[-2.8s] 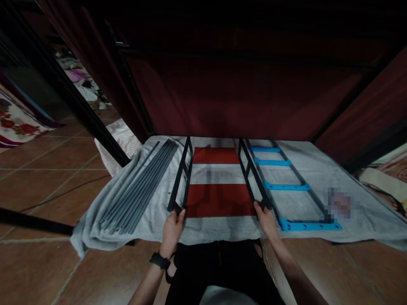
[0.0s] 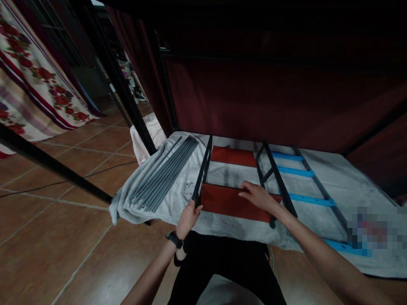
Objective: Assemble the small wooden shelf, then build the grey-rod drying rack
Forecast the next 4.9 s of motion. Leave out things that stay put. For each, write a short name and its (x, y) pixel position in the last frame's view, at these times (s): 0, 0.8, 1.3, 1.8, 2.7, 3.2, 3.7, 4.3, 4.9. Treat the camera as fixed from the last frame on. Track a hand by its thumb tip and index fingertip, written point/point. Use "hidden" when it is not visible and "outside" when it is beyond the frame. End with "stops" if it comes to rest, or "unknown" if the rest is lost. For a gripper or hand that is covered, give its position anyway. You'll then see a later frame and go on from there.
black metal side frame: (204, 168) (206, 168) (205, 168) (202, 167) (196, 176) (194, 175) (190, 177) (192, 177) (193, 176)
reddish-brown wooden board: (238, 203) (240, 208) (240, 208) (240, 208) (237, 210) (232, 212) stops
right hand: (240, 194)/(240, 192) (242, 204)/(240, 201) (225, 205)/(217, 193) (206, 201)/(194, 192) (206, 200)/(195, 193) (206, 201)/(195, 192) (206, 199)/(199, 193) stops

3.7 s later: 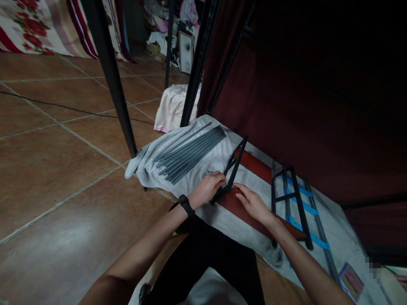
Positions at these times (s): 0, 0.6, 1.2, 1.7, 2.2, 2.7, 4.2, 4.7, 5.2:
black metal side frame: (232, 168) (234, 168) (235, 168) (235, 166) (235, 167) (236, 168) (240, 170) stops
left hand: (224, 183)/(226, 187) (225, 184)/(230, 188) (224, 184)/(231, 188) (224, 184)/(231, 188) (226, 185)/(235, 186) (231, 185)/(230, 182) (233, 184)/(228, 186) stops

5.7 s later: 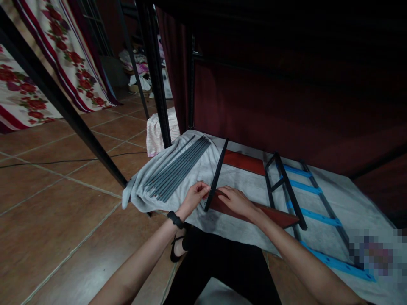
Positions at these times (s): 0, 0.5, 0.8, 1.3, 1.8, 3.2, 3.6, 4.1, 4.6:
left hand: (212, 188)/(209, 190) (211, 189)/(209, 192) (212, 189)/(210, 191) (204, 191)/(206, 191) (204, 206)/(208, 206) (211, 204)/(209, 202) stops
right hand: (220, 196)/(215, 194) (220, 196)/(215, 193) (220, 197)/(215, 193) (221, 197)/(216, 186) (215, 197)/(208, 190) (222, 193)/(215, 186) stops

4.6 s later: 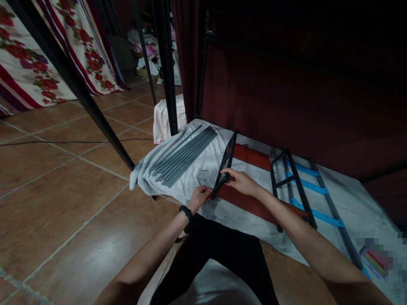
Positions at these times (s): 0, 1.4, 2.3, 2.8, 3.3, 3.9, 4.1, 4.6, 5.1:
left hand: (213, 190)/(211, 192) (214, 192)/(212, 191) (214, 194)/(212, 194) (215, 192)/(212, 193) (214, 193)/(212, 195) (212, 189)/(212, 189) (218, 179)/(217, 183) stops
right hand: (227, 183)/(220, 174) (225, 184)/(219, 176) (226, 184)/(220, 175) (226, 185)/(219, 174) (226, 185)/(219, 174) (222, 186)/(216, 174) stops

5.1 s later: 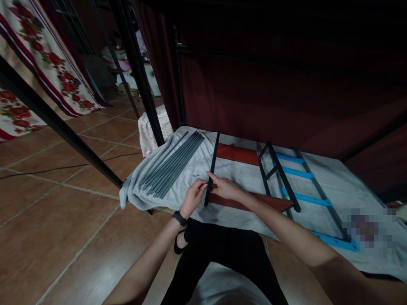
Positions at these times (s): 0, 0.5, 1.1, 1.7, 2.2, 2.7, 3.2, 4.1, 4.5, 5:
small screw: hidden hidden hidden hidden hidden hidden hidden (233, 188) (306, 230) (307, 204)
left hand: (207, 186)/(208, 187) (209, 182)/(206, 188) (209, 182)/(206, 188) (208, 182)/(205, 188) (208, 183)/(206, 188) (214, 174)/(211, 166) (191, 179)/(192, 181) (229, 192)/(227, 188) (303, 233)/(307, 235) (285, 202)/(289, 195)
right hand: (210, 190)/(207, 172) (210, 190)/(206, 172) (211, 189)/(206, 172) (209, 190)/(206, 172) (210, 190)/(207, 171) (271, 211)/(268, 195) (284, 239)/(278, 234) (272, 227)/(262, 221) (312, 234)/(303, 229) (316, 202)/(308, 200)

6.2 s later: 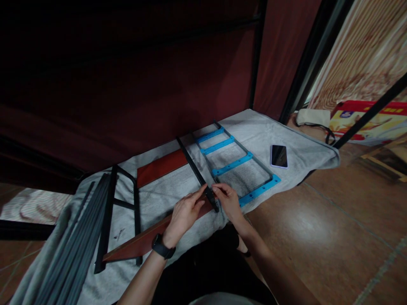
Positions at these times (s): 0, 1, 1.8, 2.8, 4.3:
left hand: (202, 202)/(206, 186) (203, 201)/(203, 186) (202, 201)/(206, 187) (204, 199)/(206, 196) (205, 198)/(206, 194)
right hand: (214, 189)/(211, 188) (213, 189)/(208, 189) (210, 189)/(210, 196) (210, 188)/(214, 197) (213, 189)/(211, 194)

